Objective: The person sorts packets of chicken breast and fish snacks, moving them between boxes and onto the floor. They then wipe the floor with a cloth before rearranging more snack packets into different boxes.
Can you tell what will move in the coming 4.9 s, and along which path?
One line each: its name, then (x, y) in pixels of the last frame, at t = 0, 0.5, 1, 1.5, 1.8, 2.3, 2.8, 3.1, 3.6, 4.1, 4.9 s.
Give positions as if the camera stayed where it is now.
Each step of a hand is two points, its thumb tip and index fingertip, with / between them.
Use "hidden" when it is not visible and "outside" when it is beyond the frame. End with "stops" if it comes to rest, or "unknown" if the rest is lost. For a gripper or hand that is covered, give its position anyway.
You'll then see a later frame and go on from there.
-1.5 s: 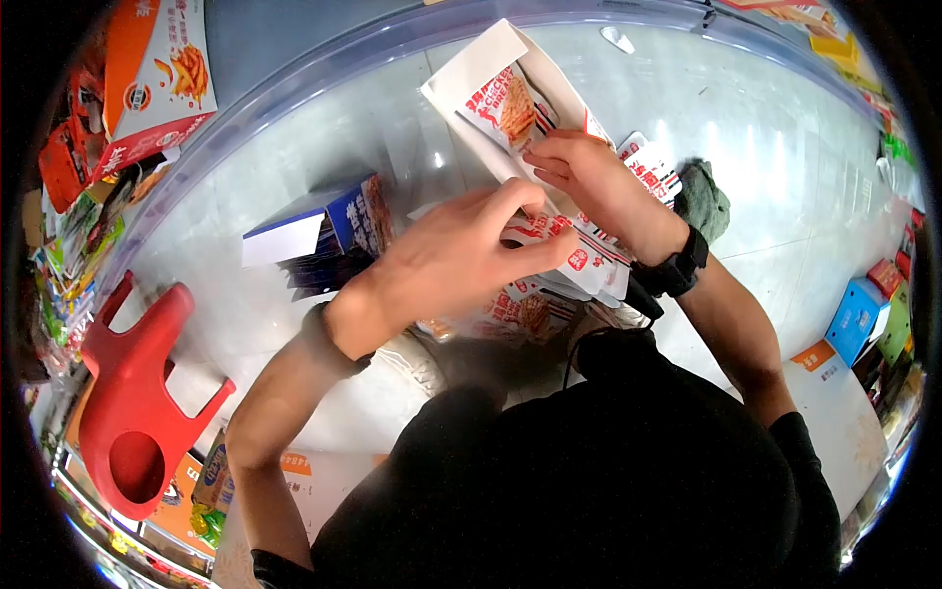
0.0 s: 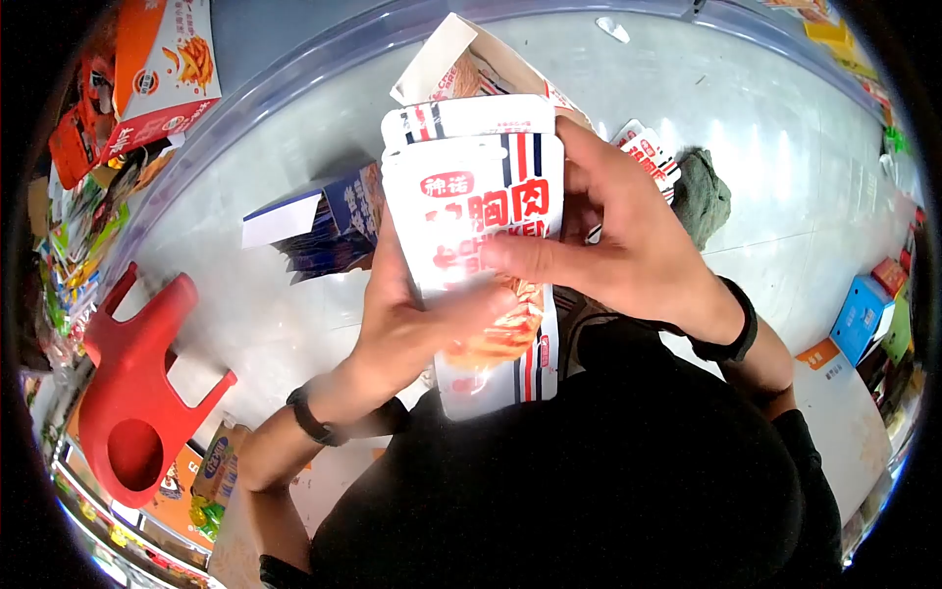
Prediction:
white cardboard display box: (471, 71) (471, 71) (471, 71) (466, 123) (452, 114) (458, 105) (475, 97) (506, 107) stops
stack of chicken breast packets: (474, 250) (443, 254) (535, 245) (544, 256) (540, 243) (541, 235) (541, 238) (491, 242) (422, 207) (425, 267) (363, 234)
chicken breast packet: (478, 277) (658, 125) (508, 126) (541, 162) (484, 133) (451, 86) (465, 77) (486, 90) stops
chicken breast packet: hidden (453, 280) hidden hidden hidden hidden hidden (486, 255) (503, 230) (505, 275) (605, 187)
chicken breast packet: hidden hidden hidden hidden hidden hidden hidden hidden (388, 186) (413, 296) hidden
left hand: (503, 295)/(442, 178) (453, 273)/(415, 194) (500, 273)/(504, 201) (475, 285)/(525, 224) (476, 269)/(529, 213) (484, 249)/(531, 207) (490, 264)/(524, 205) (503, 253)/(471, 175) (431, 211)/(416, 170) (377, 278)/(436, 188) (311, 250)/(390, 154)
right hand: (497, 241)/(500, 188) (687, 108)/(698, 110) (534, 128)/(544, 102) (541, 179)/(533, 154) (502, 136)/(498, 97) (466, 112)/(459, 52) (504, 145)/(478, 109) (536, 185)/(535, 153) (525, 228)/(517, 185) (490, 349)/(500, 275) (548, 227)/(562, 157)

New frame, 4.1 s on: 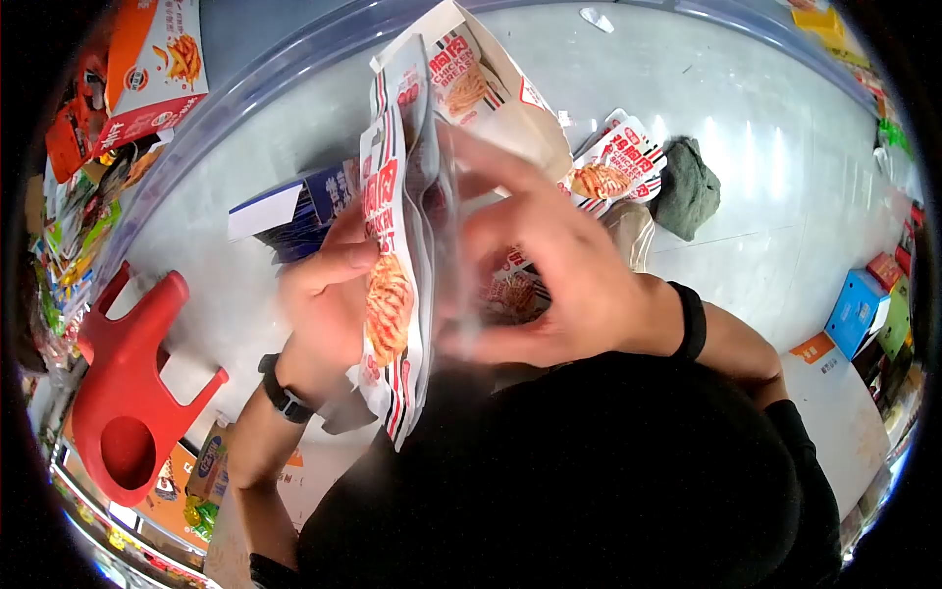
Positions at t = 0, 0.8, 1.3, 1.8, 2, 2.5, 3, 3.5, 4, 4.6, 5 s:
white cardboard display box: (478, 88) (478, 88) (478, 88) (446, 98) (448, 102) (451, 95) (470, 34) (470, 34) (470, 34) (453, 97) (458, 90)
stack of chicken breast packets: (397, 250) (331, 213) (526, 289) (504, 225) (505, 232) (500, 219) (447, 188) (405, 205) (529, 282) (496, 240) (486, 221)
chicken breast packet: (449, 236) (549, 140) (503, 140) (440, 81) (442, 69) (460, 70) (460, 70) (460, 70) hidden hidden hidden
chicken breast packet: (386, 280) hidden hidden hidden hidden hidden (458, 216) (544, 148) (456, 82) stops
chicken breast packet: hidden hidden hidden hidden hidden hidden hidden (414, 197) (496, 169) (478, 156) (466, 110)
chicken breast packet: hidden hidden hidden hidden hidden hidden hidden hidden hidden (499, 241) (489, 224)
left hand: (348, 260)/(410, 172) (278, 227)/(360, 137) (440, 317)/(482, 270) (447, 249)/(477, 210) (443, 257)/(473, 217) (453, 251)/(477, 195) (461, 210)/(425, 145) (392, 237)/(351, 167) (457, 301)/(479, 260) (444, 259)/(452, 217) (441, 243)/(449, 198)
right hand: (463, 333)/(469, 254) (520, 206)/(534, 136) (507, 158)/(509, 123) (471, 113)/(481, 102) (490, 143)/(486, 91) (488, 159)/(482, 132) (498, 227)/(516, 198) (585, 152)/(587, 130) (529, 157)/(516, 140) (496, 179)/(487, 143) (475, 122)/(498, 100)

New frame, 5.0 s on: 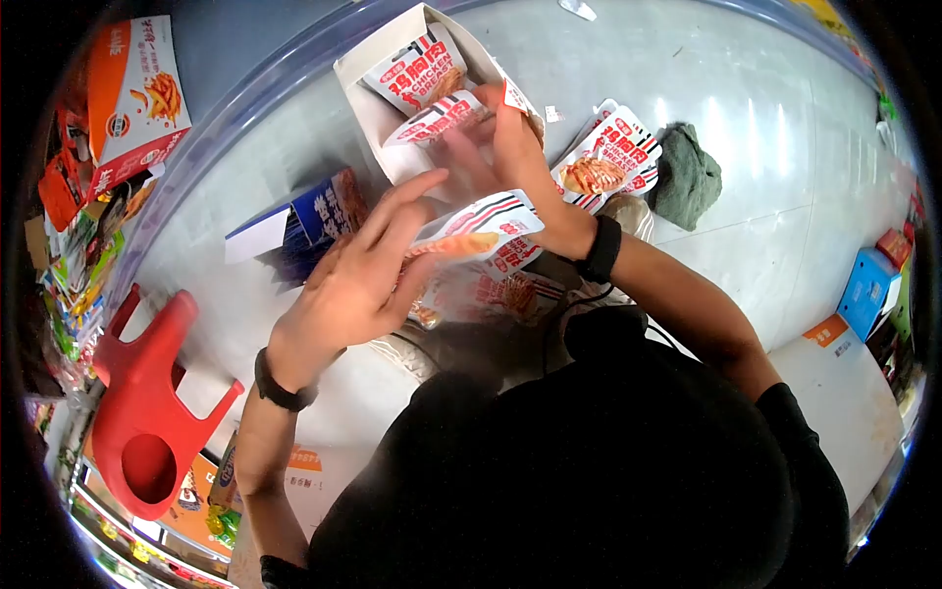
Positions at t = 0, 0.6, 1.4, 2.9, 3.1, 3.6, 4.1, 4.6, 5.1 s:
white cardboard display box: (430, 100) (430, 101) (407, 63) (446, 118) (459, 118) (476, 117) (498, 108) stops
stack of chicken breast packets: (468, 233) (484, 229) (405, 216) (315, 205) (326, 210) (340, 211) (369, 216) (399, 243) (338, 250)
chicken breast packet: (439, 121) (443, 101) (443, 101) (443, 101) (443, 101) (443, 101) hidden hidden hidden
chicken breast packet: (471, 236) (485, 225) (437, 228) (485, 180) (508, 152) (486, 111) (464, 94) stops
left hand: (425, 258)/(429, 212) (436, 258)/(441, 213) (391, 228)/(369, 175) (291, 219)/(273, 190) (300, 221)/(287, 194) (317, 224)/(305, 196) (338, 232)/(321, 193) (395, 261)/(349, 193) (237, 231)/(298, 176)
right hand: (452, 130)/(475, 105) (460, 199)/(466, 164) (465, 201)/(459, 143) (523, 175)/(526, 155) (537, 160)/(537, 136) (529, 142)/(543, 108) (515, 153)/(518, 147) (469, 184)/(466, 175) (449, 282)/(387, 278)

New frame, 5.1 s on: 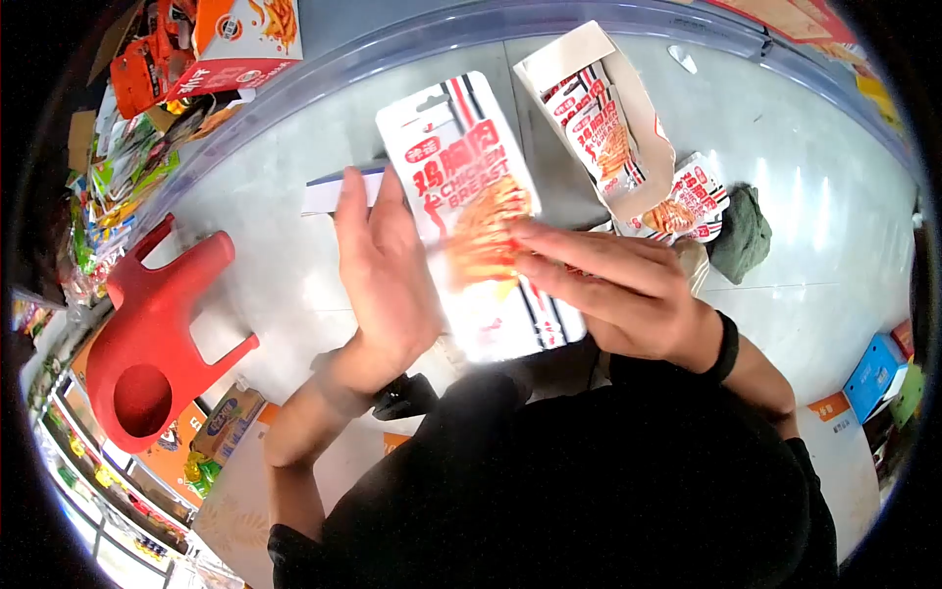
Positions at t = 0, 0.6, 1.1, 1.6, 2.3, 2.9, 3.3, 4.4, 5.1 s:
white cardboard display box: (601, 125) (601, 125) (601, 106) (591, 102) (586, 92) (590, 124) (589, 131) (582, 112) (552, 140)
stack of chicken breast packets: (478, 221) (671, 126) (641, 150) (649, 161) (647, 158) (613, 140) (597, 138) (625, 149) (564, 130)
left hand: (372, 170)/(440, 139) (666, 116)/(653, 109) (604, 155)/(606, 116) (603, 174)/(605, 152) (629, 144)/(610, 129) (588, 123)/(603, 59) (567, 88)/(584, 32) (604, 145)/(593, 119) (610, 240)/(620, 177)
right hand: (571, 277)/(527, 259) (690, 180)/(700, 164) (637, 217)/(625, 193) (618, 212)/(601, 207) (619, 177)/(601, 168) (614, 176)/(602, 168) (594, 171)/(578, 165) (606, 172)/(589, 167) (631, 159)/(593, 155)

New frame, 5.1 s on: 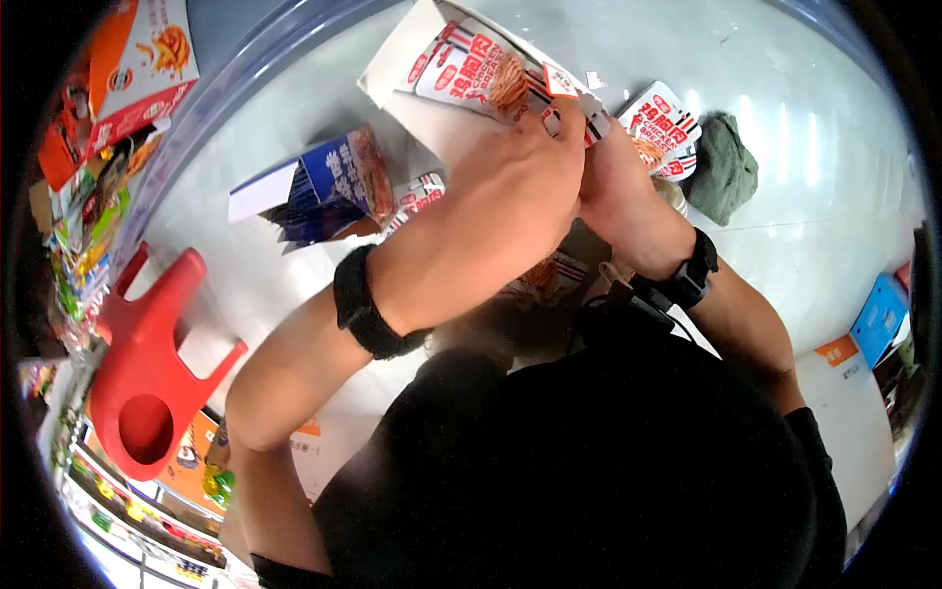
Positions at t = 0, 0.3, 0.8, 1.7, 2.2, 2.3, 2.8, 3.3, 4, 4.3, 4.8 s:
white cardboard display box: (471, 88) (475, 87) (477, 76) (470, 72) (470, 72) (470, 72) (472, 69) (466, 57) (470, 65) (477, 92) (480, 128)
chicken breast packet: (577, 121) (583, 123) (570, 119) (575, 154) (539, 135) (531, 131) (512, 118) (508, 82) (489, 81) (484, 83) (485, 96)
left hand: (557, 193)/(559, 117) (545, 176)/(552, 110) (563, 184)/(578, 130) (496, 222)/(542, 170) (487, 150)/(499, 127) (472, 139)/(476, 109) (468, 106)/(466, 88) (467, 89)/(478, 55) (525, 50)/outside (466, 76)/outside (458, 73)/(434, 9)
right hand: (572, 94)/(529, 98) (580, 95)/(541, 96) (591, 115)/(558, 108) (578, 250)/(600, 163) (527, 213)/(549, 151) (518, 194)/(533, 150) (516, 170)/(519, 152) (499, 143)/(492, 142) (485, 102)/(474, 91) (480, 100)/(463, 109) (509, 165)/(479, 144)

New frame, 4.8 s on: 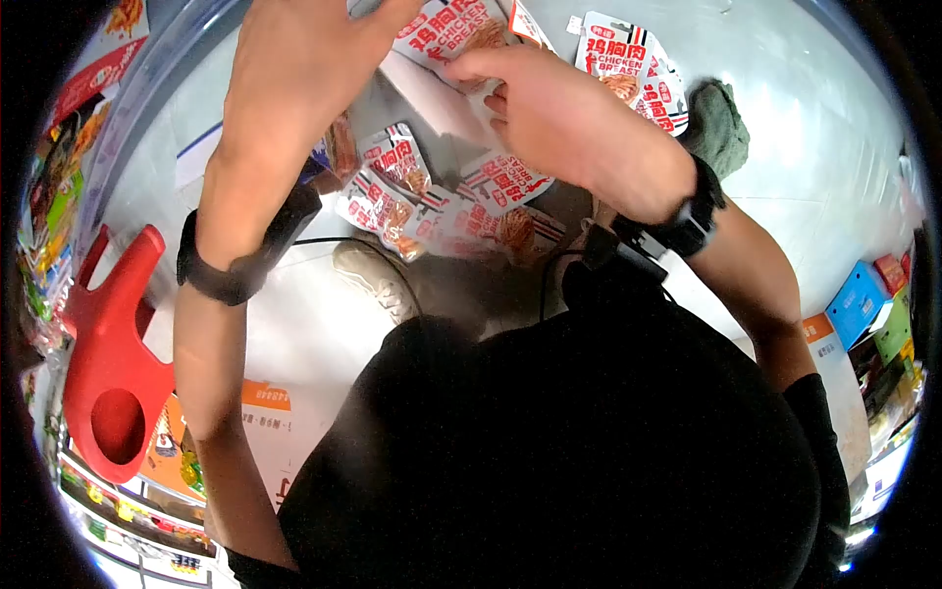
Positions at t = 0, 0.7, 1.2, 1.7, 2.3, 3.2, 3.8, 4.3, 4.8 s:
white cardboard display box: (449, 62) (469, 66) stops
chicken breast packet: (383, 214) (386, 216) (399, 237) (396, 219) (372, 220) (365, 228) (362, 256) (360, 262) (532, 220)
chicken breast packet: (400, 159) (400, 159) (393, 166) (385, 157) (378, 195) (374, 208) (351, 195) (378, 205) (531, 179)
left hand: (427, 3)/outside (361, 220)/(345, 191) (377, 238)/(369, 227) (365, 203)/(363, 190) (351, 220)/(350, 200) (335, 249)/(326, 227) (259, 259)/(265, 232) (231, 275)/(247, 203) (416, 231)/(420, 218)
right hand: (481, 108)/(447, 84) (430, 232)/(415, 197) (439, 213)/(416, 184) (403, 159)/(406, 147) (387, 213)/(399, 193) (378, 241)/(406, 206) (410, 259)/(394, 207) (473, 310)/(407, 215) (579, 197)/(563, 156)

